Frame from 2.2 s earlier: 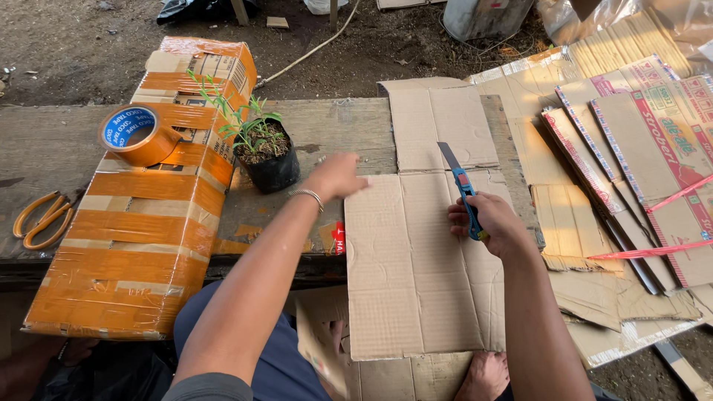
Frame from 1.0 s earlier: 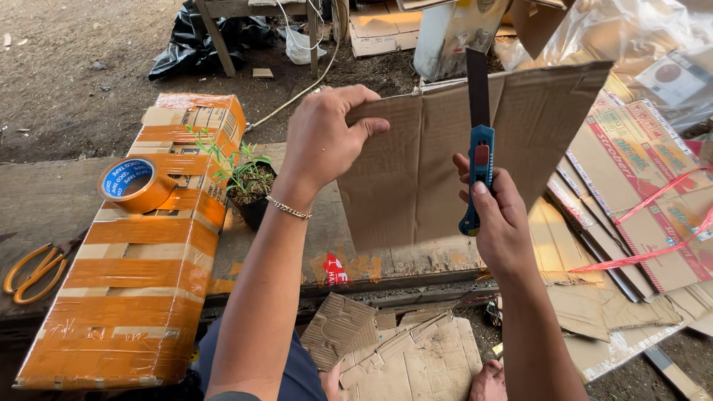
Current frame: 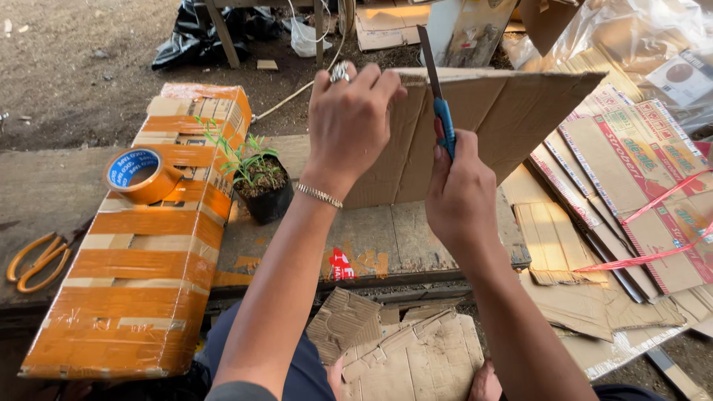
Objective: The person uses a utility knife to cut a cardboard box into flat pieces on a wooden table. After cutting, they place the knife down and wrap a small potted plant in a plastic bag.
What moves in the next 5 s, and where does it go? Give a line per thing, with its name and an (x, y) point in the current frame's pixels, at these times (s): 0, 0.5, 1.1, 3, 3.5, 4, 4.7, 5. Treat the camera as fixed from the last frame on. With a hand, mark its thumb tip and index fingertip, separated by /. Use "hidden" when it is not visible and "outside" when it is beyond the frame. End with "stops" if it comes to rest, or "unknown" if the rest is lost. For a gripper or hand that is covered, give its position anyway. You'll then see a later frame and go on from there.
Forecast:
large brown cardboard sheet: (479, 134) (471, 116) (468, 115) (466, 130) (461, 125) (456, 127) (463, 123) (476, 121)
blue utility knife: (442, 111) (434, 106) (427, 97) (425, 99) (422, 116) (418, 143) (427, 168) (423, 133)
left hand: (397, 83)/(393, 92) (403, 72)/(387, 79) (402, 68)/(385, 75) (407, 79)/(400, 95) (399, 74)/(396, 90) (392, 79)/(390, 94) (429, 84)/(429, 68) (431, 91)/(435, 66)
right hand: (441, 142)/(446, 136) (431, 134)/(436, 127) (423, 127)/(433, 127) (435, 159)/(442, 113) (426, 175)/(436, 130) (422, 198)/(431, 153) (435, 220)/(440, 175) (437, 179)/(433, 132)

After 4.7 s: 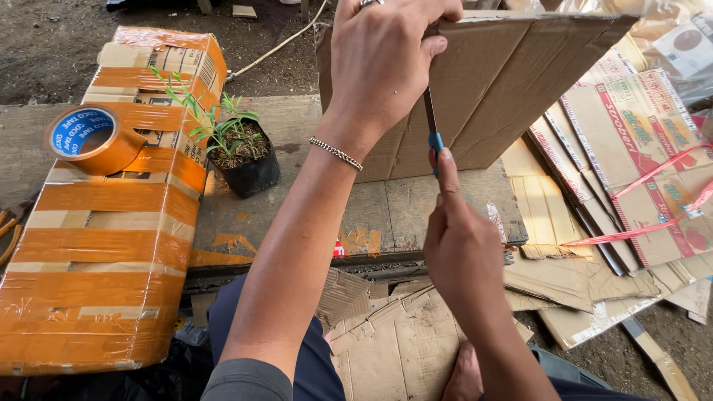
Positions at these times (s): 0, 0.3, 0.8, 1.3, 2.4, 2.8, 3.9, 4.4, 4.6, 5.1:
large brown cardboard sheet: (485, 89) (500, 87) (483, 84) (479, 90) (481, 81) (480, 82) (472, 74) stops
blue utility knife: (436, 143) (437, 100) (427, 104) (425, 132) (420, 107) (417, 113) (411, 156) (418, 149) (414, 137) (408, 126)
left hand: (448, 37)/(451, 15) (449, 46)/(458, 13) (444, 43)/(457, 3) (438, 45)/(419, 34) (434, 50)/outside (429, 45)/outside (430, 36)/outside (429, 38)/outside (433, 45)/outside (433, 44)/outside
right hand: (441, 202)/(451, 151) (450, 156)/(449, 98) (434, 171)/(446, 109) (428, 198)/(441, 142) (426, 163)/(434, 109) (422, 178)/(434, 123) (415, 209)/(424, 164) (421, 194)/(430, 153) (419, 184)/(427, 141) (412, 172)/(421, 127)

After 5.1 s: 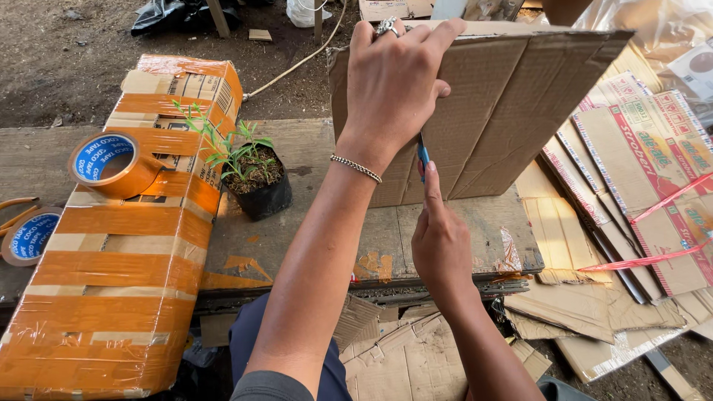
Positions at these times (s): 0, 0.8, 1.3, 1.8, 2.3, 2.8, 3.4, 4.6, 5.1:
blue utility knife: (423, 158) (424, 193) (423, 167) (418, 167) (420, 185) (417, 211) (413, 172) (412, 206) (412, 213)
right hand: (427, 205)/(436, 161) (426, 237)/(437, 198) (431, 210)/(433, 168) (422, 221)/(434, 177) (420, 236)/(433, 195) (419, 260)/(429, 219) (421, 216)/(426, 177) (414, 250)/(423, 213) (415, 260)/(422, 220)

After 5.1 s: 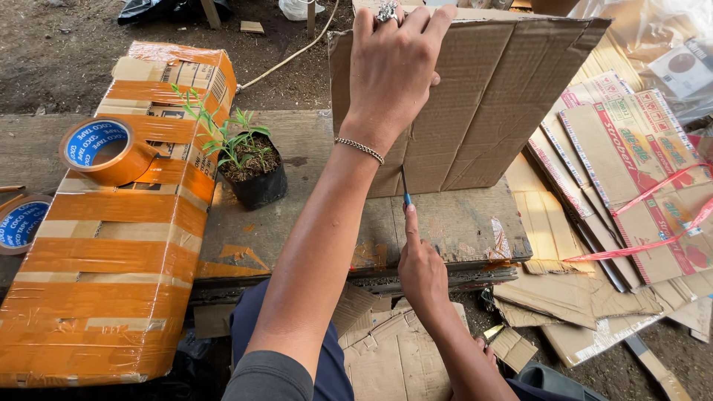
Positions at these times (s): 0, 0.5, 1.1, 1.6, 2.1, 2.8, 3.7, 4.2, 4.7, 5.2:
large brown cardboard sheet: (479, 100) (476, 100) (476, 99) (475, 98) (474, 99) (492, 119) (507, 128) (538, 192) (646, 175) (604, 199)
narrow brown cardboard strip: hidden hidden hidden hidden hidden (369, 174) (380, 194) (431, 269) (361, 367) (361, 367)
blue utility knife: (407, 200) (400, 223) (407, 213) (399, 191) (402, 215) (414, 248) (676, 196) outside hidden hidden
left hand: (435, 67)/(448, 4) (430, 62)/(443, 1) (435, 68)/(440, 4) (418, 38)/(434, 1) (422, 57)/(435, 15) (459, 93)/(467, 29) (514, 73)/(497, 67) outside (467, 197)/(526, 219) (380, 96)/(415, 102)
right hand: (410, 246)/(416, 208) (407, 257)/(410, 223) (417, 237)/(415, 205) (406, 228)/(408, 191) (412, 260)/(414, 218) (431, 276)/(426, 246) (672, 233)/(661, 227) (711, 268)/(692, 239) outside (519, 346)/(528, 342)

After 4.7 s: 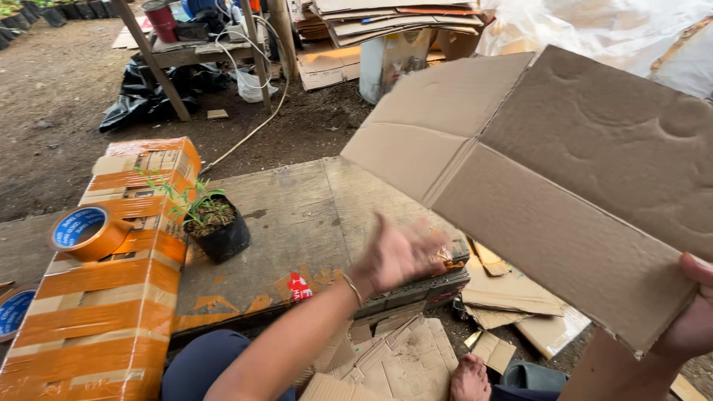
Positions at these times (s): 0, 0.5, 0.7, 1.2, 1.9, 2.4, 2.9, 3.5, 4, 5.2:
large brown cardboard sheet: (524, 167) (511, 194) (515, 190) (494, 173) (352, 225) (373, 235) (373, 235) (373, 235) (373, 235) (362, 204)
blue utility knife: hidden hidden hidden (677, 88) (409, 170) (382, 186) (382, 189) (382, 189) (382, 189) (378, 157)
left hand: (373, 206)/(433, 217) (295, 146)/(324, 146) (331, 152)/(341, 147) (377, 202)/(360, 192) (335, 246)/(375, 264) (352, 262)/(345, 258) (252, 227)/(177, 212) (231, 220)/(164, 207) (246, 242)/(184, 241) (277, 204)/(274, 196)
right hand: (667, 280)/(662, 243) (462, 329)/(474, 326) (465, 346)/(474, 334) (660, 135)/(667, 125) (418, 187)/(423, 167) (388, 228)/(395, 185) (386, 229)/(390, 187) (369, 228)/(393, 185) (378, 208)/(390, 182) (385, 185)/(387, 157)

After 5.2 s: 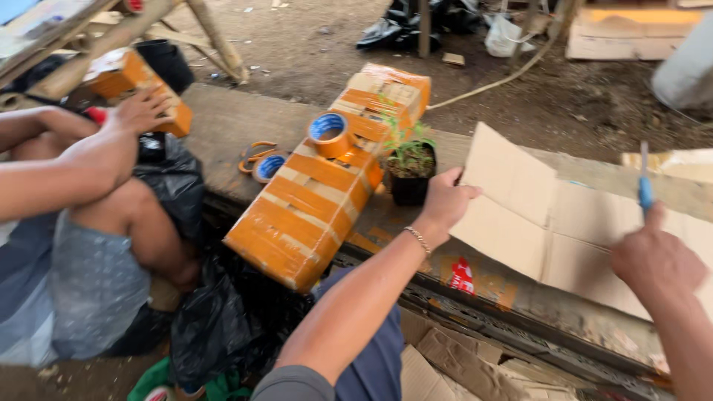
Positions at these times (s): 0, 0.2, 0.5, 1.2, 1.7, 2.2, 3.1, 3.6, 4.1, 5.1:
large brown cardboard sheet: (568, 228) (564, 224) (612, 251) (624, 257) stops
blue utility knife: (645, 189) (664, 214) (669, 258) (620, 333) stops
clear pack of plastic bags: hidden hidden hidden hidden (283, 305) (287, 288) (361, 258) (511, 187) (456, 186) (493, 224)
left hand: (478, 190)/(479, 179) (487, 183)/(483, 163) (641, 224)/(663, 207) (598, 305)/(607, 270) (334, 342)/(329, 328) (307, 296)/(303, 288) (361, 265)/(353, 239) (488, 210)/(478, 193) (468, 201)/(452, 200) (476, 208)/(497, 197)
right hand: (635, 235)/(667, 199) (641, 245)/(668, 208) (643, 265)/(661, 229) (637, 261)/(635, 247) (335, 316)/(337, 297) (384, 314)/(389, 300) (388, 265)/(397, 252) (597, 202)/(590, 179) (506, 210)/(508, 202) (711, 172)/(709, 179)

